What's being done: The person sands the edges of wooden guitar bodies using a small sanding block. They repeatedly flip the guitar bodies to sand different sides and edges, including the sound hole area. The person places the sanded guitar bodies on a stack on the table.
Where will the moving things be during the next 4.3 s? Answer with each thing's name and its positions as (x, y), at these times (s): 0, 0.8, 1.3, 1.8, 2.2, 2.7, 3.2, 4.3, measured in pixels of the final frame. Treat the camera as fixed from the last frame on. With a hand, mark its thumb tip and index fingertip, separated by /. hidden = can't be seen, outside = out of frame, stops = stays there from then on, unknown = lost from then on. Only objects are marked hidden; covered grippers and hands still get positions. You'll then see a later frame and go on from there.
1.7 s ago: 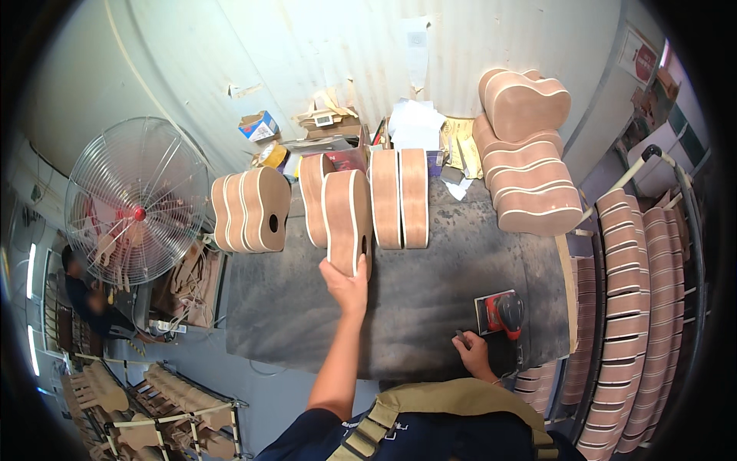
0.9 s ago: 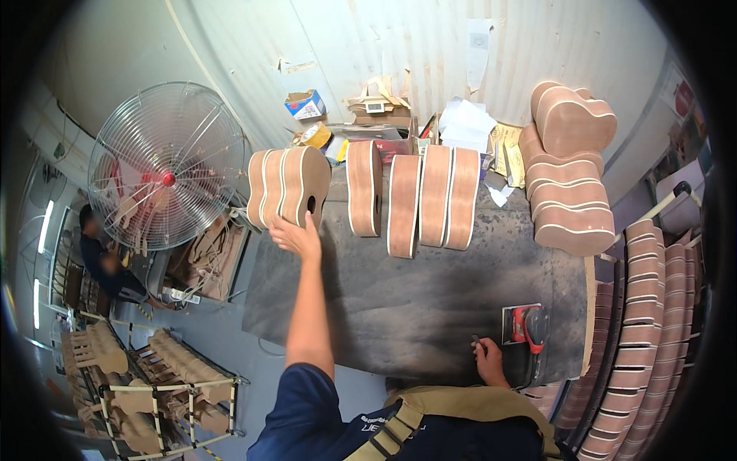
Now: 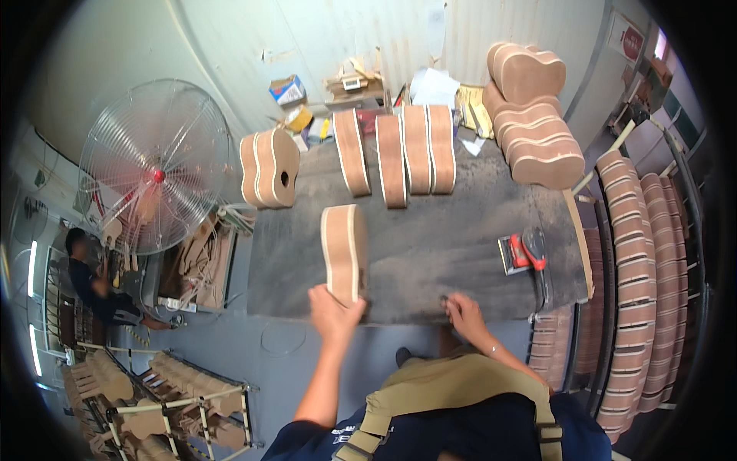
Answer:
wooden guitar body: (344, 251) (427, 334) (435, 310) (431, 311) (437, 298) stops
small metal scraper blade: (444, 300) (431, 283) (420, 270) (415, 274) (419, 308) (418, 300) (411, 311) (429, 275)
left hand: (358, 299)/(330, 289) (422, 365)/(407, 345) (409, 283)/(405, 271) (407, 271)/(403, 271) (399, 306)/(404, 306) (402, 299)/(403, 300) (396, 316)/(399, 315) (416, 274)/(417, 275)
right hand: (449, 306)/(449, 307) (436, 318)/(435, 318) (430, 273)/(429, 270) (429, 273)/(426, 270) (435, 306)/(433, 305) (431, 298)/(427, 296) (436, 316)/(424, 308) (447, 277)/(435, 270)

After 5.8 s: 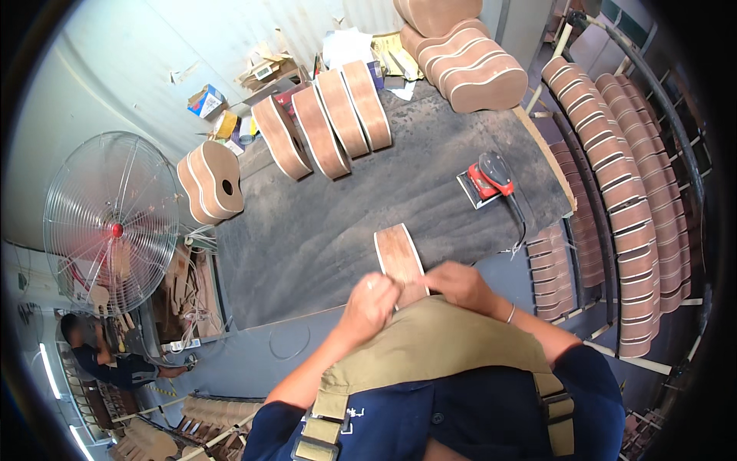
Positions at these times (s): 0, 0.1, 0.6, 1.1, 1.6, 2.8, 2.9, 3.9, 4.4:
small metal scraper blade: (410, 284) (410, 300) (376, 243) (376, 241) (397, 298) (393, 233) (397, 253) (408, 276) (456, 273)
left hand: (392, 296)/(394, 293) (395, 308)/(400, 304) (366, 247)/(364, 246) (363, 249)/(365, 247) (383, 309)/(391, 301) (377, 245)/(379, 241) (382, 266)/(383, 260) (391, 295)/(395, 287) (426, 275)/(382, 246)
right hand: (436, 286)/(418, 280) (439, 297)/(423, 294) (397, 238)/(381, 236) (391, 237)/(378, 235) (424, 301)/(404, 297) (416, 230)/(406, 225) (422, 251)/(412, 247) (436, 272)/(421, 270) (468, 264)/(466, 255)

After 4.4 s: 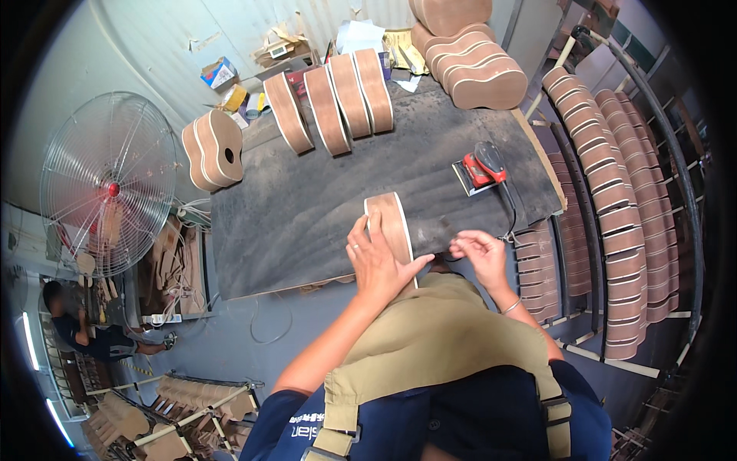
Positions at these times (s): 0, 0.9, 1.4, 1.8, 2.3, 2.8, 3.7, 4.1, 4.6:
wooden guitar body: (390, 239) (391, 255) (396, 246) (396, 240) (392, 235) stops
small metal scraper blade: (446, 252) (424, 214) (422, 201) (379, 200) (372, 200) (370, 209) (397, 252) (386, 191) (386, 187)
left hand: (416, 249)/(377, 212) (406, 281)/(386, 246) (405, 278)/(376, 231) (359, 198)/(357, 185) (359, 207)/(359, 205) (357, 215)/(355, 213) (380, 261)/(383, 259) (372, 197)/(371, 197) (373, 190)/(370, 191)
right hand: (458, 243)/(456, 235) (417, 226)/(420, 221) (425, 214)/(425, 210) (386, 196)/(390, 196) (383, 198)/(383, 196) (388, 203)/(384, 203) (416, 246)/(410, 243) (408, 195)/(395, 188) (401, 184)/(388, 181)

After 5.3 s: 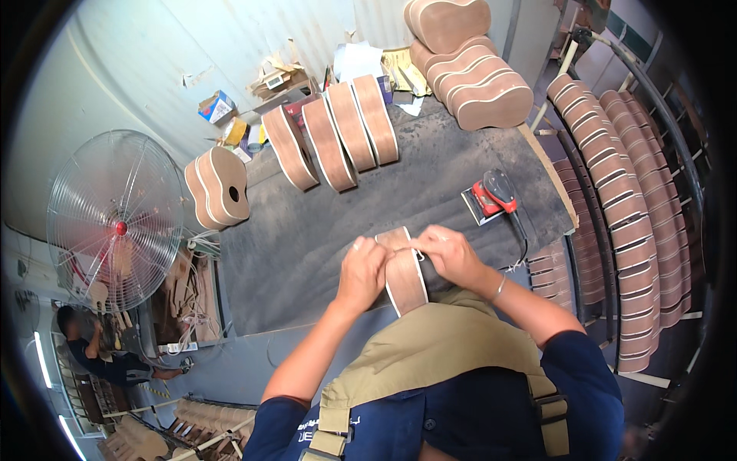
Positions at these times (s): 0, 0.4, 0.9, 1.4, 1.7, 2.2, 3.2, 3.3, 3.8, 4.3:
wooden guitar body: (402, 271) (403, 269) (401, 267) (402, 270) (400, 264) (403, 284) (420, 310) (421, 305) stops
small metal scraper blade: (403, 249) (397, 236) (416, 305) (403, 253) (417, 304) (454, 293) (399, 290) (411, 272) (402, 253) (401, 266)
left hand: (386, 259)/(387, 254) (384, 249)/(384, 247) (404, 319)/(406, 311) (389, 270)/(396, 259) (405, 313)/(410, 306) (374, 266)/(387, 253) (431, 340)/(402, 336) (429, 331)/(402, 336) (378, 259)/(370, 261) (388, 272)/(387, 272)
right hand: (429, 250)/(406, 243) (426, 238)/(406, 233) (440, 303)/(421, 301) (429, 252)/(413, 248) (439, 299)/(422, 297) (470, 293)/(465, 280) (415, 297)/(410, 290) (423, 280)/(417, 270) (418, 251)/(420, 248) (415, 261)/(411, 262)

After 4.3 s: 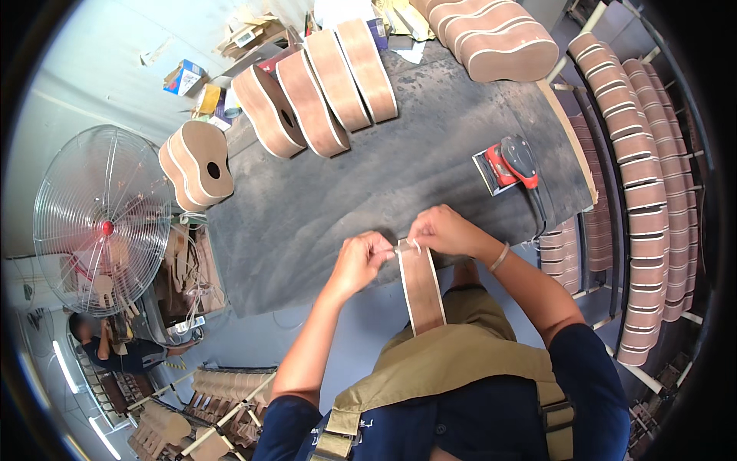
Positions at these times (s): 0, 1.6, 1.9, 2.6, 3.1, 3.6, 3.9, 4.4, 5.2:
small metal scraper blade: (403, 245) (406, 294) (419, 329) (417, 241) (413, 236) (423, 300) (418, 239) (428, 301) (448, 221)
left hand: (388, 253)/(387, 252) (387, 301)/(397, 295) (398, 325)/(402, 324) (398, 242)/(401, 244) (397, 240)/(397, 239) (412, 308)/(419, 300) (404, 251)/(400, 252) (417, 313)/(417, 311) (384, 283)/(382, 259)
right hand: (418, 240)/(414, 240) (429, 302)/(418, 293) (432, 317)/(428, 316) (433, 239)/(420, 237) (431, 232)/(415, 229) (451, 300)/(432, 295) (437, 247)/(422, 242) (453, 305)/(435, 299) (454, 239)/(457, 236)

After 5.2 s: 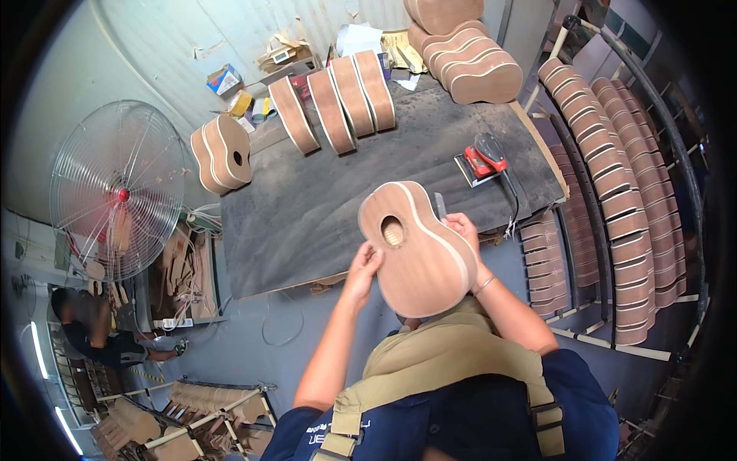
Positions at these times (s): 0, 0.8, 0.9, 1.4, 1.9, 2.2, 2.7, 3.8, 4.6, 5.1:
wooden guitar body: (417, 249) (410, 264) (407, 262) (407, 258) (405, 252) (406, 252) (405, 248) stops
small metal scraper blade: (440, 206) (429, 233) (427, 217) (386, 219) (387, 228) (386, 225) (388, 236) (398, 221) (396, 220) (407, 239)
left hand: (384, 250)/(382, 237) (419, 286)/(386, 252) (410, 272)/(376, 241) (377, 224)/(377, 222) (374, 229)/(375, 229) (370, 228)/(373, 228) (373, 242)/(379, 239) (387, 219)/(384, 219) (386, 230)/(387, 227) (395, 246)/(394, 245)
right hand: (445, 222)/(448, 221) (435, 243)/(435, 242) (434, 228)/(435, 227) (395, 217)/(396, 216) (398, 222)/(397, 222) (395, 220)/(395, 219) (405, 235)/(398, 231) (412, 216)/(404, 211) (418, 222)/(403, 218) (425, 237)/(413, 234)

